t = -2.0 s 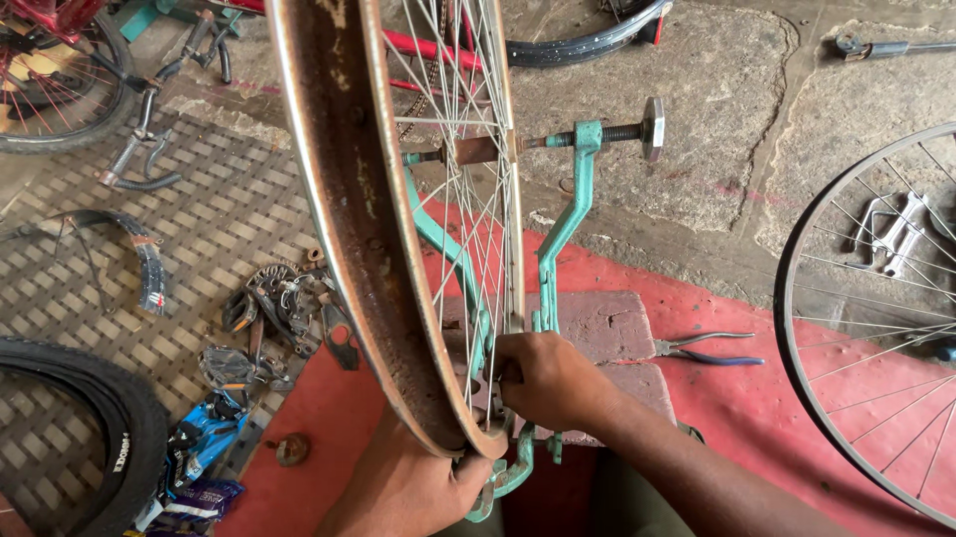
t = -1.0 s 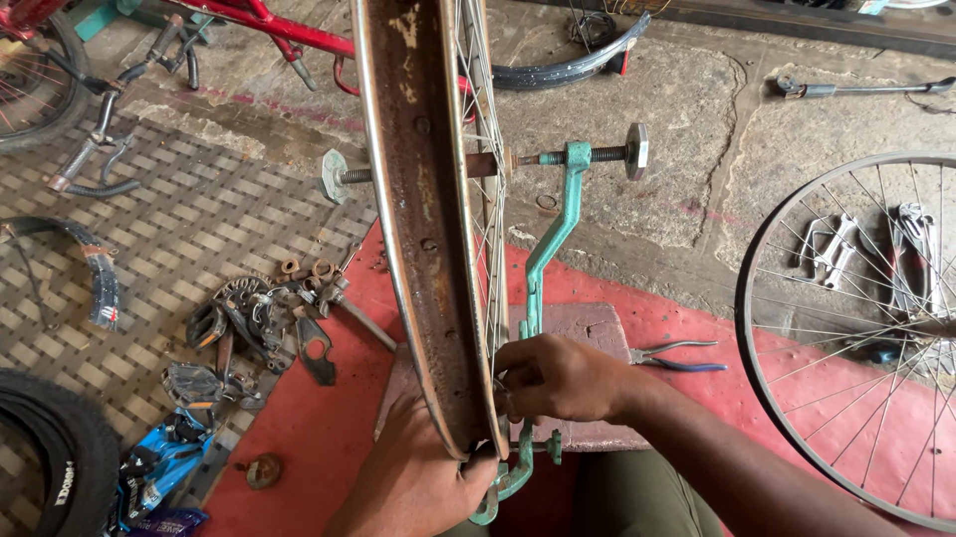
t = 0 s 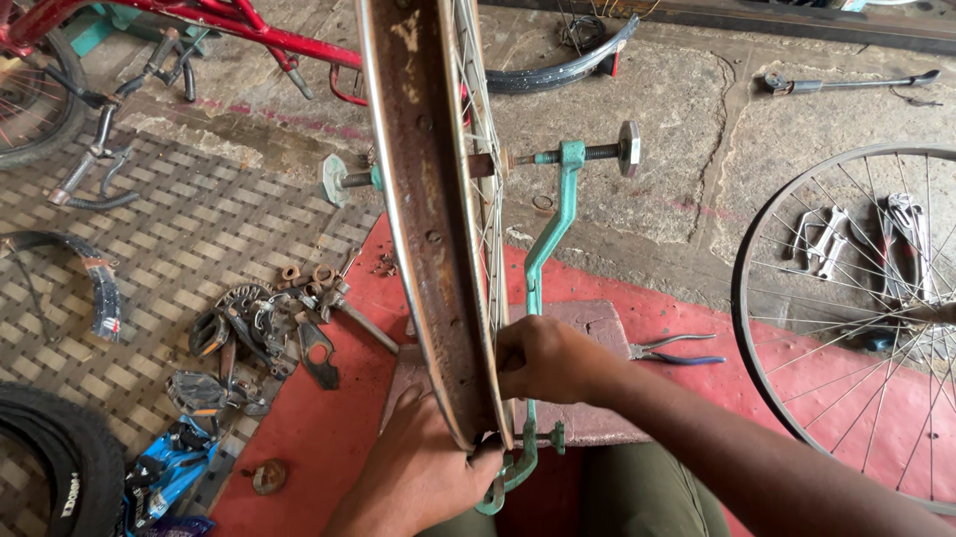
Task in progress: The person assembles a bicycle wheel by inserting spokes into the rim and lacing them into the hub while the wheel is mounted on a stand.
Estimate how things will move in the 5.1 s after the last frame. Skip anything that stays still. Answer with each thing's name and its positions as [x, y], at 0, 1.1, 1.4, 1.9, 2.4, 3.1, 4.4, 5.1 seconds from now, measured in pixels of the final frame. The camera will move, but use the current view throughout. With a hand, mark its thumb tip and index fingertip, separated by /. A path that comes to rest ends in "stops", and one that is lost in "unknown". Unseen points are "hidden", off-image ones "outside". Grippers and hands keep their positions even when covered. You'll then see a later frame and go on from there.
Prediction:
rusty spoked bicycle wheel: [439, 209] [457, 204] [457, 202] [442, 199] [436, 195] [438, 191] [497, 202] [538, 202]
small metal spoke wrench: hidden hidden [534, 357] [510, 391] [504, 397] [511, 385] hidden hidden
left hand: [498, 437]/[491, 425] [500, 437]/[501, 407] [501, 442]/[505, 413] [504, 425]/[502, 410] [500, 432]/[505, 416] [501, 446]/[505, 427] [516, 396]/[494, 391] [628, 231]/[558, 165]
right hand: [499, 388]/[505, 372] [517, 371]/[510, 367] [535, 337]/[531, 336] [503, 376]/[495, 376] [501, 380]/[500, 380] [518, 367]/[513, 371] [531, 385]/[525, 387] [541, 357]/[533, 356]

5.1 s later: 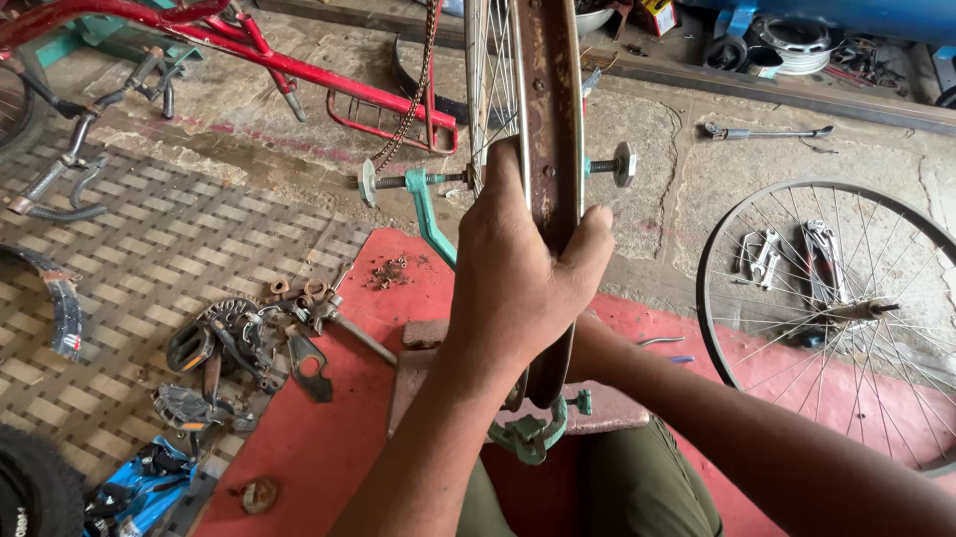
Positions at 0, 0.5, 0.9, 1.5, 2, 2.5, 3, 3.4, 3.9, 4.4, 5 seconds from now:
rusty spoked bicycle wheel: [530, 186] [523, 186] [523, 187] [522, 190] [523, 188] [527, 183] [530, 185] [526, 178] [501, 173] [504, 159] [506, 160]
left hand: [600, 211]/[547, 158] [590, 204]/[540, 154] [590, 204]/[541, 163] [587, 203]/[539, 165] [585, 205]/[540, 171] [590, 208]/[544, 166] [591, 206]/[543, 170] [599, 214]/[542, 185] [479, 126]/[463, 154] [498, 351]/[476, 337] [465, 389]/[468, 357]
right hand: [513, 346]/[505, 346] [529, 362]/[526, 364] [530, 355]/[529, 363] [534, 367]/[528, 358] [532, 366]/[534, 342] [528, 362]/[520, 343] [530, 348]/[537, 355] [555, 317]/[553, 327] [551, 350]/[545, 345] [559, 369]/[559, 365] [559, 370]/[560, 367]

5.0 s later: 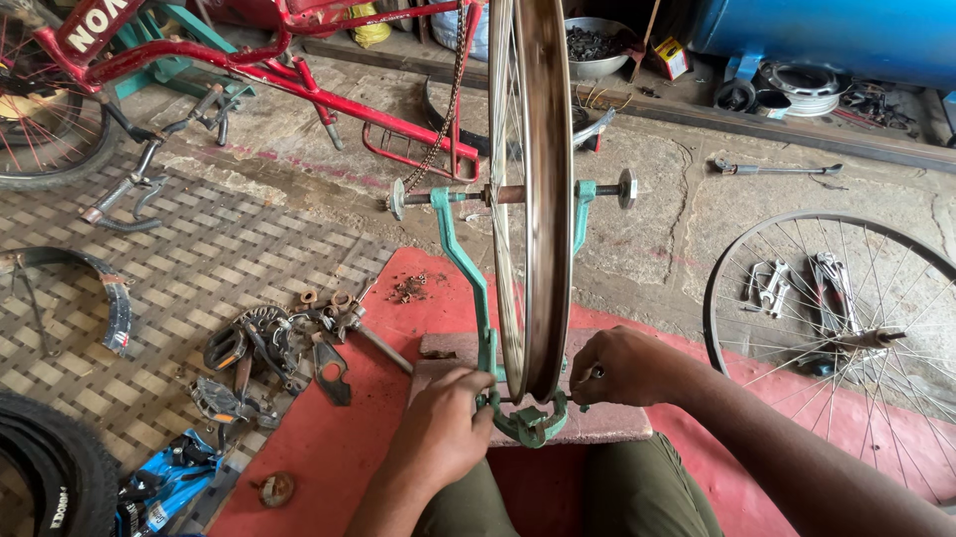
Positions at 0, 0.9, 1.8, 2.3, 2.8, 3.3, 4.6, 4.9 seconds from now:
rusty spoked bicycle wheel: [533, 194] [535, 195] [538, 197] [540, 211] [480, 206] [455, 200] [566, 208] [562, 206]
small metal spoke wrench: [596, 373] [597, 372] [596, 374] [574, 346] [541, 379] [534, 384] hidden hidden
left hand: [487, 409]/[490, 378] [506, 397]/[499, 376] [545, 344]/[518, 339] [533, 426]/[522, 400] [535, 423]/[538, 409] [523, 427]/[538, 417] [625, 206]/[542, 106] [615, 202]/[533, 101]
right hand: [579, 396]/[579, 394] [580, 397]/[580, 395] [582, 402]/[583, 398] [576, 365]/[563, 351] [554, 374]/[535, 370] [533, 368]/[541, 380] [549, 380]/[542, 374] [555, 387]/[552, 388]

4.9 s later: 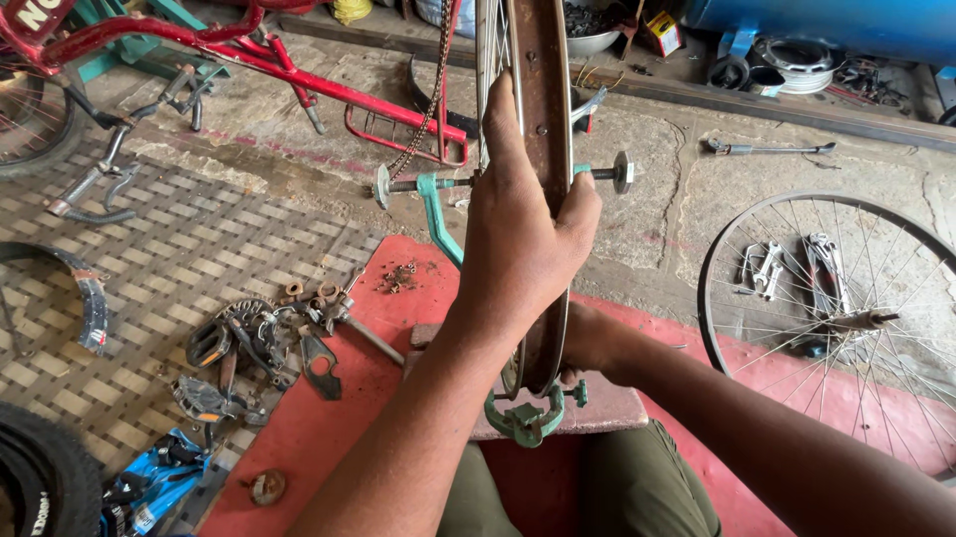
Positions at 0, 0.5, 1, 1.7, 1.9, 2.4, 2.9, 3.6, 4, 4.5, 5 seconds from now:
rusty spoked bicycle wheel: [529, 179] [536, 180] [531, 173] [506, 160] [502, 163] [504, 168] [527, 174] [535, 169] [533, 168] [522, 173] [519, 166]
left hand: [580, 174]/[497, 73] [593, 176]/[510, 74] [589, 178]/[514, 77] [568, 169]/[520, 61] [566, 172]/[520, 65] [570, 173]/[521, 69] [578, 194]/[501, 100] [584, 205]/[501, 113] [582, 207]/[499, 113] [467, 343]/[459, 341] [507, 336]/[491, 335]
right hand: [532, 358]/[530, 359] [535, 354]/[536, 365] [558, 302]/[550, 311] [532, 303]/[518, 312] [542, 299]/[526, 307] [520, 301]/[524, 330] [532, 314]/[539, 299] [529, 313]/[527, 325] [542, 301]/[541, 314] [579, 339]/[570, 337] [565, 356]/[559, 349]

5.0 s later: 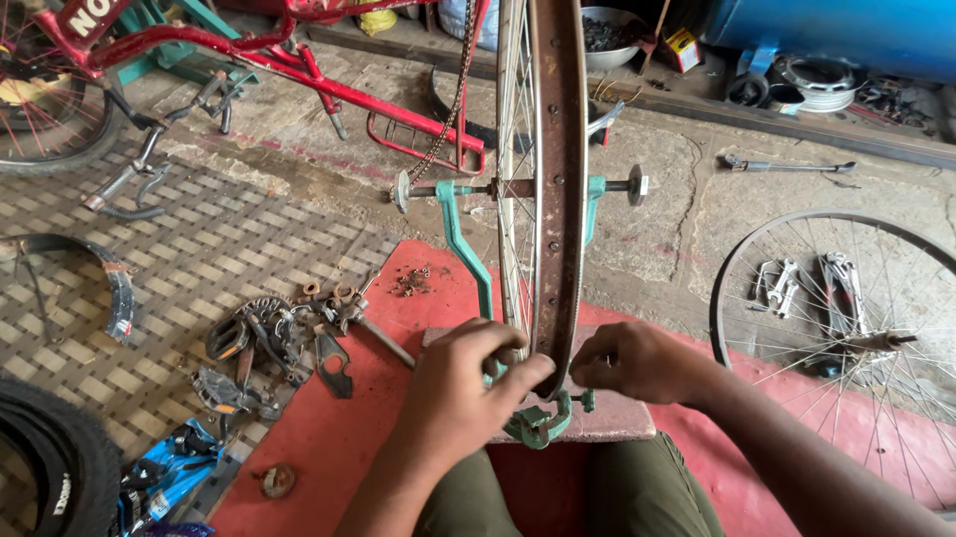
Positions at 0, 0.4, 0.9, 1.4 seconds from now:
left hand: [529, 357]/[512, 354] [558, 279]/[525, 289] [543, 362]/[524, 352] [544, 377]/[522, 360]

